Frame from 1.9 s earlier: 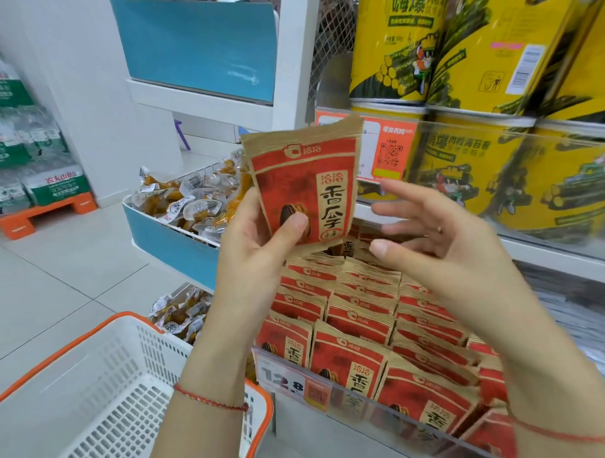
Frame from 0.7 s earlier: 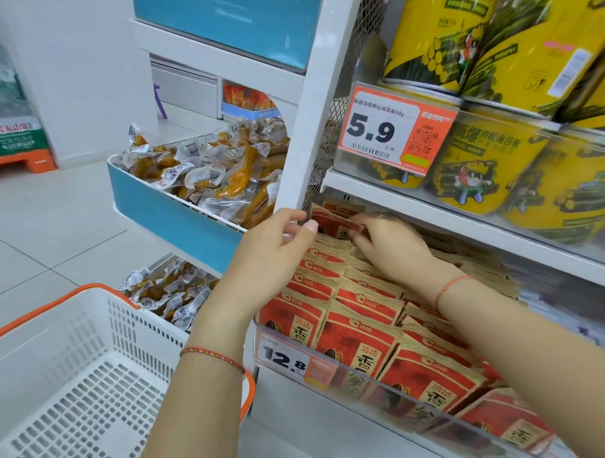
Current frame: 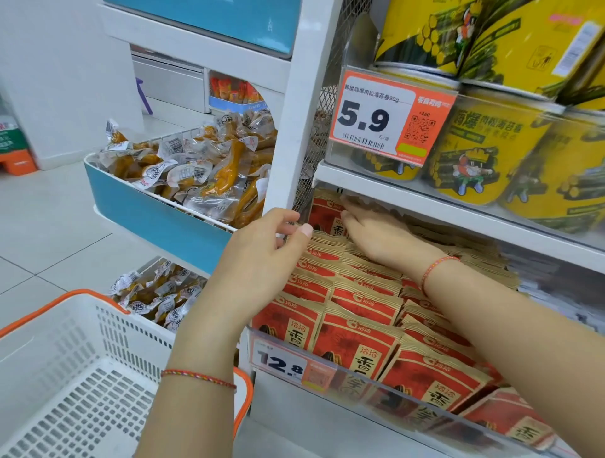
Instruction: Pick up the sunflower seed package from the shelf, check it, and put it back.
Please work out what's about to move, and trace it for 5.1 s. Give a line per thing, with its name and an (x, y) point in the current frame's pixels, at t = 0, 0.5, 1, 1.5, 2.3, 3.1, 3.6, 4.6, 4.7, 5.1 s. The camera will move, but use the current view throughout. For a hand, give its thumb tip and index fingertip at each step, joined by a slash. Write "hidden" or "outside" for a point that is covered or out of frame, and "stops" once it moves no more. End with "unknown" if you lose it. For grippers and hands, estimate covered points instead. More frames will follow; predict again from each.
red and tan sunflower seed packet: (328, 215) (329, 207) (340, 208) stops
red and tan sunflower seed packet: hidden (321, 224) (324, 223) (326, 223) (434, 197) (423, 229) (397, 175) (363, 167) (374, 165) (374, 170)
left hand: (308, 219)/(304, 207) (305, 220)/(303, 209) (305, 225)/(300, 213) (302, 210)/(303, 203) (357, 209)/(360, 208) (331, 214)/(353, 237) (304, 179)/(342, 192) (327, 188)/(311, 166) (329, 178)/(328, 158) (344, 187)/(329, 137)
right hand: (342, 210)/(338, 195) (331, 206)/(337, 193) (335, 217)/(343, 229) (340, 205)/(351, 209) (452, 164)/(418, 162) (418, 174)/(402, 180) (366, 249)/(348, 234) (375, 227)/(344, 219) (373, 225)/(342, 224) (348, 235)/(319, 246)

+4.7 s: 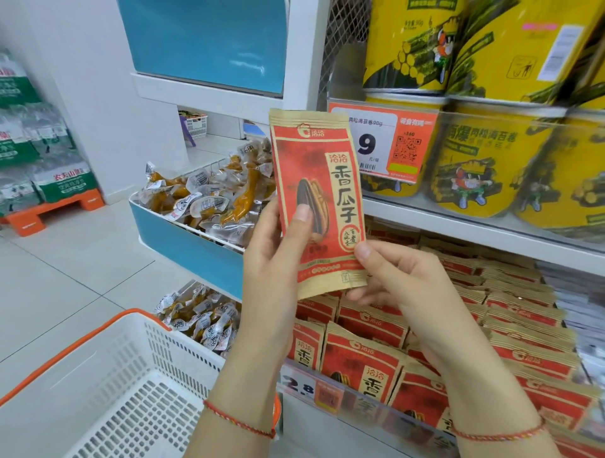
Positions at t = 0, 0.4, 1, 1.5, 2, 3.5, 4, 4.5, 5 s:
red and tan sunflower seed packet: (319, 203) (321, 217) (361, 250) (365, 256) (287, 205) (305, 226) (314, 203) (331, 204) (367, 199)
left hand: (310, 207)/(316, 185) (316, 216)/(311, 167) (359, 264)/(368, 226) (354, 262)/(371, 225) (292, 206)/(275, 192) (303, 230)/(257, 186) (342, 214)/(325, 193) (333, 234)/(323, 199) (287, 208)/(260, 168)
right hand: (360, 247)/(333, 246) (340, 257)/(313, 269) (408, 202)/(395, 218) (415, 207)/(398, 224) (310, 284)/(303, 291) (354, 262)/(334, 256) (340, 254)/(345, 219) (369, 230)/(386, 162) (368, 213)/(376, 196)

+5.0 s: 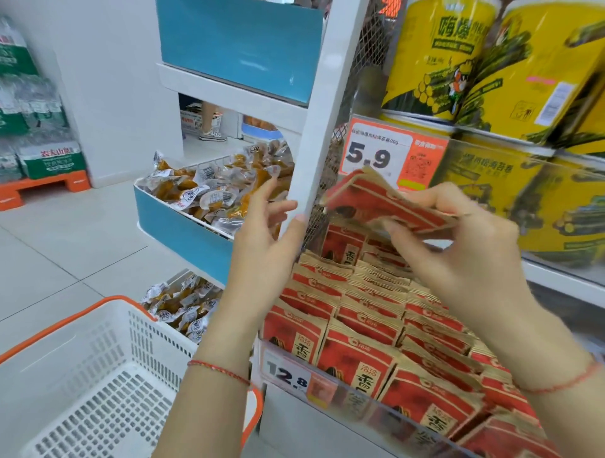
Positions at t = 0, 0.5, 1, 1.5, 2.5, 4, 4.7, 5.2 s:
red and tan sunflower seed packet: (383, 208) (340, 242) (341, 244) (340, 234) (332, 231) hidden hidden hidden
red and tan sunflower seed packet: hidden hidden hidden (332, 250) (322, 248) (370, 251) (363, 257) (376, 251)
left hand: (304, 209)/(281, 169) (285, 214)/(281, 191) (282, 234)/(291, 203) (295, 236)/(304, 208) (290, 237)/(301, 208) (354, 229)/(367, 239) (353, 226)/(361, 242) (406, 278)/(370, 206)
right hand: (383, 220)/(392, 206) (356, 245)/(353, 231) (358, 242)/(357, 226) (351, 240)/(352, 244) (333, 242)/(334, 249) (413, 216)/(401, 209) (412, 216)/(392, 211) (419, 217)/(401, 216)

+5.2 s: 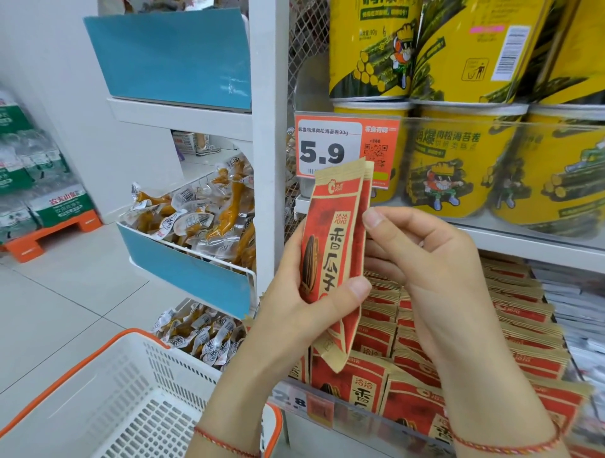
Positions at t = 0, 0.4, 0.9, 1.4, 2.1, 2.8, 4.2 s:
red and tan sunflower seed packet: (336, 260) (267, 227) (263, 231) (271, 222) (297, 217) (411, 322) outside
left hand: (366, 288)/(329, 208) (298, 243)/(272, 210) (289, 246)/(268, 215) (287, 234)/(266, 212) (298, 242)/(271, 197) (415, 380)/(391, 277) outside
right hand: (370, 216)/(355, 217) (327, 262)/(312, 258) (308, 267)/(300, 266) (325, 259)/(305, 254) (342, 248)/(327, 239) (449, 262)/(440, 216) outside/(523, 325)

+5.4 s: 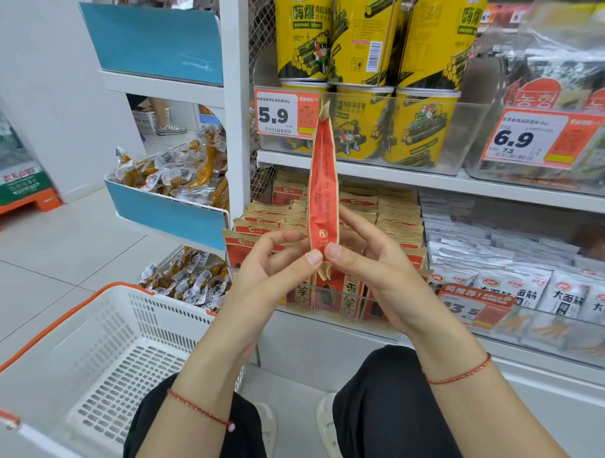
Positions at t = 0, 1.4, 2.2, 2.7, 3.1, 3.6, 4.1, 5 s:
red and tan sunflower seed packet: (323, 189) (278, 153) (276, 190) (279, 187) (277, 187) hidden hidden hidden
red and tan sunflower seed packet: hidden hidden hidden (269, 194) (269, 194) (247, 179) (257, 147) (285, 165)
left hand: (324, 258)/(313, 237) (260, 191)/(263, 183) (272, 208)/(269, 194) (272, 208)/(270, 194) (273, 208)/(270, 195) (240, 181)/(248, 180) (262, 170)/(266, 165) (275, 179)/(282, 179)
right hand: (319, 253)/(322, 201) (294, 154)/(291, 151) (281, 189)/(282, 170) (284, 190)/(287, 201) (279, 195)/(287, 197) (266, 177)/(273, 181) (291, 114)/(289, 116) (311, 149)/(292, 143)

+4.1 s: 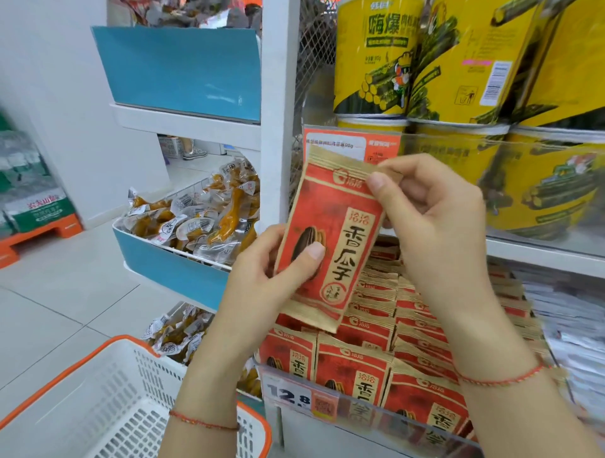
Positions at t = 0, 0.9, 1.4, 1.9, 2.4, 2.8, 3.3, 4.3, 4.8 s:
red and tan sunflower seed packet: (331, 241) (371, 263) (317, 285) (316, 285) (254, 256) (252, 253) (285, 255) (343, 249) (402, 233)
left hand: (317, 248)/(319, 235) (337, 261)/(341, 253) (289, 248)/(315, 254) (293, 249)/(324, 273) (215, 252)/(247, 246) (211, 248)/(244, 235) (277, 253)/(271, 228) (327, 277)/(332, 216) (358, 291)/(338, 222)
right hand: (371, 170)/(368, 174) (389, 216)/(365, 210) (342, 223)/(327, 235) (343, 225)/(334, 242) (300, 294)/(283, 296) (303, 287)/(289, 298) (318, 262)/(298, 256) (364, 216)/(373, 168) (407, 203)/(446, 154)

